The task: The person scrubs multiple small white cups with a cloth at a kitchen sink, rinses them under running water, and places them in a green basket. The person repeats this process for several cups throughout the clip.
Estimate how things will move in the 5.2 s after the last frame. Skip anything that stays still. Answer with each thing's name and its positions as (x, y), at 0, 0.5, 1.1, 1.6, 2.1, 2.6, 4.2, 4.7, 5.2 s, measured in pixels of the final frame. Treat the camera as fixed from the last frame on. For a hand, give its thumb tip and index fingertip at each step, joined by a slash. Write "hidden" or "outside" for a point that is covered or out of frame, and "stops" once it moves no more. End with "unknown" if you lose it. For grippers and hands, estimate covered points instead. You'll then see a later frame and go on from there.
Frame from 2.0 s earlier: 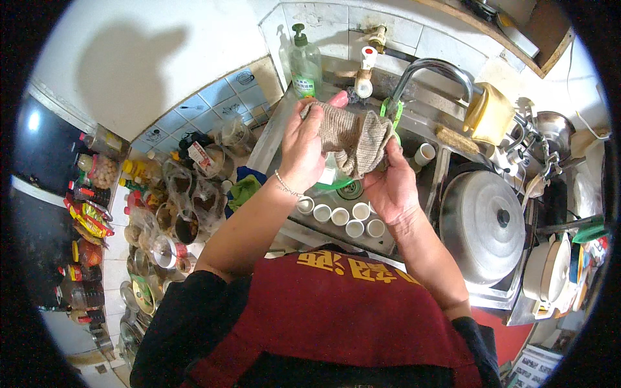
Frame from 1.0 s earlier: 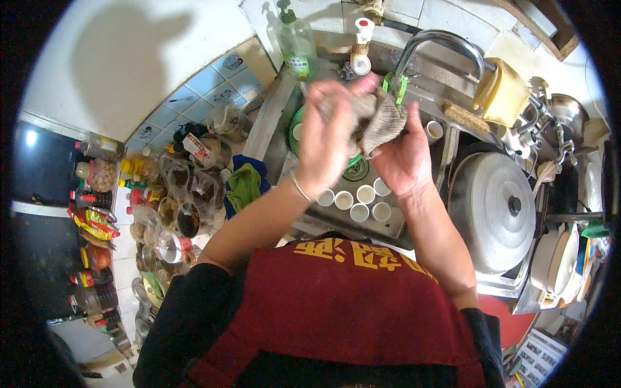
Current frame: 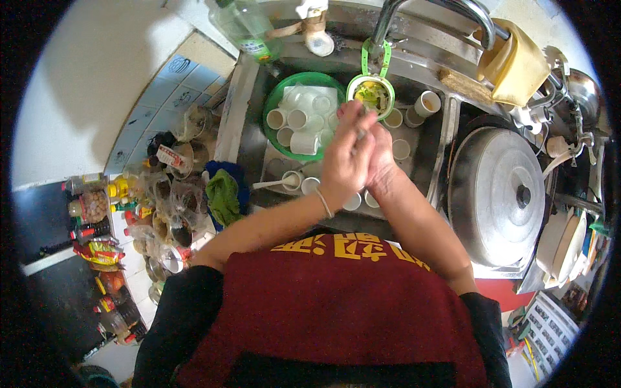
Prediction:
grey-brown knitted dishcloth: (362, 136) (317, 151) (311, 168) (304, 160) (336, 137) (362, 211) (325, 160) (311, 197) (346, 161)
small white cup: (401, 149) (400, 150) (399, 143) (392, 142) (349, 147) (359, 181) (337, 169) (324, 190) (354, 145)
left hand: (357, 126)/(360, 107) (300, 122)/(320, 127) (296, 143)/(315, 147) (291, 157)/(302, 137) (344, 136)/(346, 138) (368, 237)/(346, 211) (336, 194)/(338, 177) (312, 193)/(343, 168) (359, 158)/(368, 156)
right hand: (358, 114)/(343, 108) (390, 152)/(406, 147) (387, 145)/(405, 138) (371, 153)/(393, 123) (365, 144)/(355, 112) (356, 215)/(335, 166) (349, 163)/(333, 130) (332, 207)/(311, 172) (379, 154)/(373, 131)

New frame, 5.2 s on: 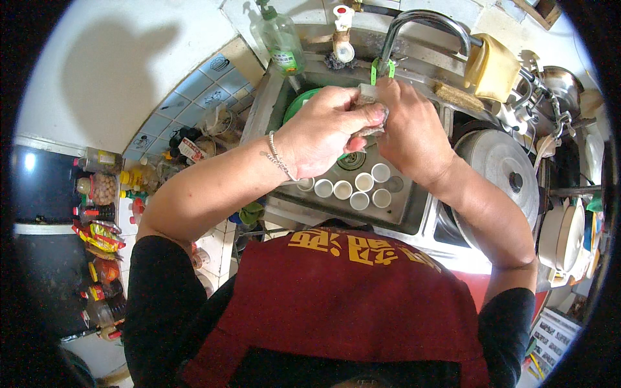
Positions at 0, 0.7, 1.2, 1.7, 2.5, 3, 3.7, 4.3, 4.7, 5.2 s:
grey-brown knitted dishcloth: (370, 113) (359, 199) (345, 130) (363, 172) (350, 97) (357, 178) (363, 186) (348, 106) (378, 157) (355, 126)
small white cup: (375, 105) (380, 167) (362, 119) (366, 141) (366, 119) (376, 157) (374, 151) (364, 126) (372, 127) (358, 162)
left hand: (379, 108)/(384, 111) (369, 202)/(396, 165) (338, 89)/(358, 98) (369, 176)/(378, 147) (366, 100)/(370, 111) (355, 170)/(359, 160) (358, 186)/(361, 173) (361, 117)/(361, 123) (381, 165)/(373, 146) (327, 170)/(332, 161)
right hand: (390, 119)/(386, 99) (388, 215)/(354, 151) (383, 132)/(361, 80) (357, 169)/(355, 122) (370, 126)/(363, 97) (379, 193)/(345, 151) (348, 192)/(346, 138) (371, 142)/(357, 112) (351, 154)/(357, 107) (358, 202)/(338, 171)

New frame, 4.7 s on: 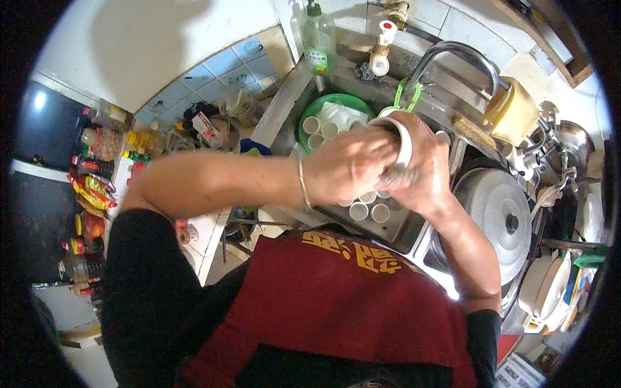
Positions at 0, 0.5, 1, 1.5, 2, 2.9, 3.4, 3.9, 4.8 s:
grey-brown knitted dishcloth: (396, 173) (381, 138) (366, 120) (294, 124) (335, 101) (364, 159) (370, 142) (374, 128) (344, 142)
small white cup: (397, 144) (377, 173) (388, 123) (407, 143) (396, 159) (374, 161) (370, 176) (388, 122) (378, 155)
left hand: (398, 180)/(394, 161) (346, 174)/(352, 167) (348, 87)/(362, 101) (266, 101)/(295, 104) (300, 78)/(346, 77) (381, 137)/(381, 124) (387, 158)/(374, 149) (395, 109)/(385, 127) (375, 148)/(382, 124)
right hand: (371, 165)/(387, 121) (368, 211)/(355, 178) (376, 134)/(389, 101) (366, 177)/(382, 125) (365, 194)/(373, 144) (370, 177)/(373, 147) (367, 204)/(359, 170) (392, 132)/(395, 100) (356, 169)/(371, 136)

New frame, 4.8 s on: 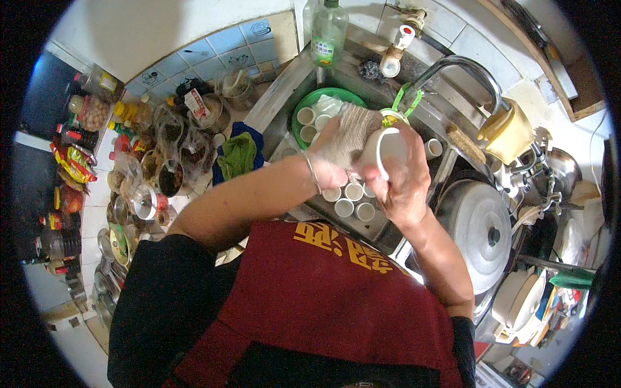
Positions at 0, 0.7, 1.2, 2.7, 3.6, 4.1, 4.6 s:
grey-brown knitted dishcloth: (349, 138) (374, 166) (369, 152) (392, 144) (334, 142) (301, 154) (306, 163)
small white cup: (384, 155) (409, 143) (420, 137) (427, 122) (434, 136) (396, 179) (385, 199)
left hand: (380, 149)/(390, 125) (402, 160)/(422, 116) (392, 165)/(395, 94) (408, 142)/(420, 103) (340, 140)/(341, 126) (307, 147)/(306, 141) (313, 159)/(311, 154)
right hand: (361, 166)/(379, 136) (435, 113)/(404, 121) (426, 116)/(395, 115) (431, 109)/(408, 114) (446, 133)/(431, 124) (393, 171)/(399, 179) (380, 192)/(390, 191)

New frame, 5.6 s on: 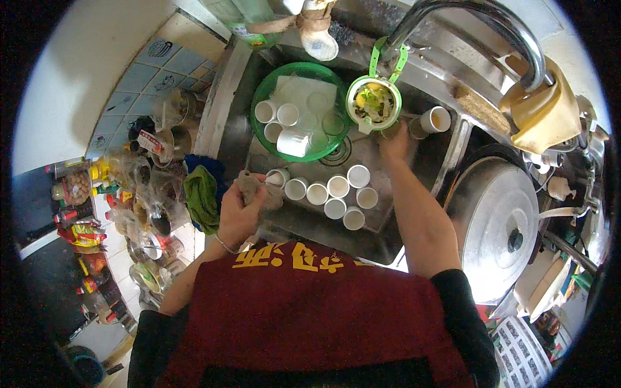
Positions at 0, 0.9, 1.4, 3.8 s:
grey-brown knitted dishcloth: (257, 190) (268, 196) (262, 190) (279, 233)
small white cup: (390, 129) (368, 145) (376, 148) (310, 219)
left hand: (264, 188)/(262, 179) (273, 194)/(272, 185) (269, 193)/(266, 182) (272, 201)/(284, 217)
right hand: (375, 133)/(399, 118) (367, 153)/(369, 135) (376, 158)/(382, 143) (326, 193)/(313, 174)

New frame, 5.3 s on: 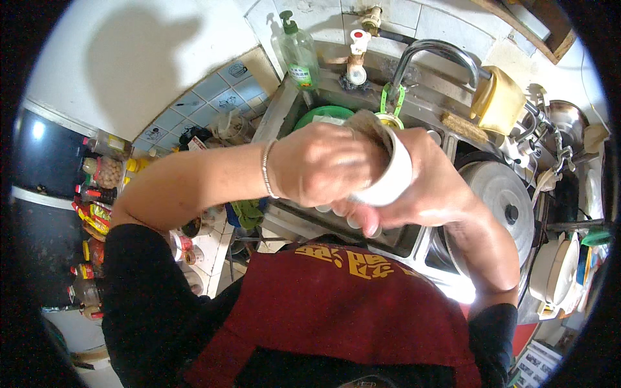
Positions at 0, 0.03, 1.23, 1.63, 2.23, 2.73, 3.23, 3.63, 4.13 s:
grey-brown knitted dishcloth: (367, 131) (368, 141) (365, 160) (360, 144) (364, 126) (373, 162) (362, 99) (377, 184) (359, 147)
small white cup: (387, 171) (387, 184) (374, 182) (365, 133) (370, 119) (381, 200) (381, 108) (361, 211) (375, 114)
left hand: (371, 229)/(377, 177) (356, 244)/(372, 191) (346, 207)/(360, 184) (347, 100)/(366, 113) (353, 78)/(370, 100) (350, 239)/(356, 204) (408, 129)/(384, 125) (332, 192)/(330, 178) (370, 80)/(379, 107)
right hand: (377, 207)/(361, 167) (382, 228)/(355, 192) (367, 218)/(350, 181) (365, 129)/(362, 106) (373, 118)/(368, 89) (382, 226)/(367, 203) (373, 124)/(379, 89) (373, 240)/(344, 205) (371, 122)/(378, 96)

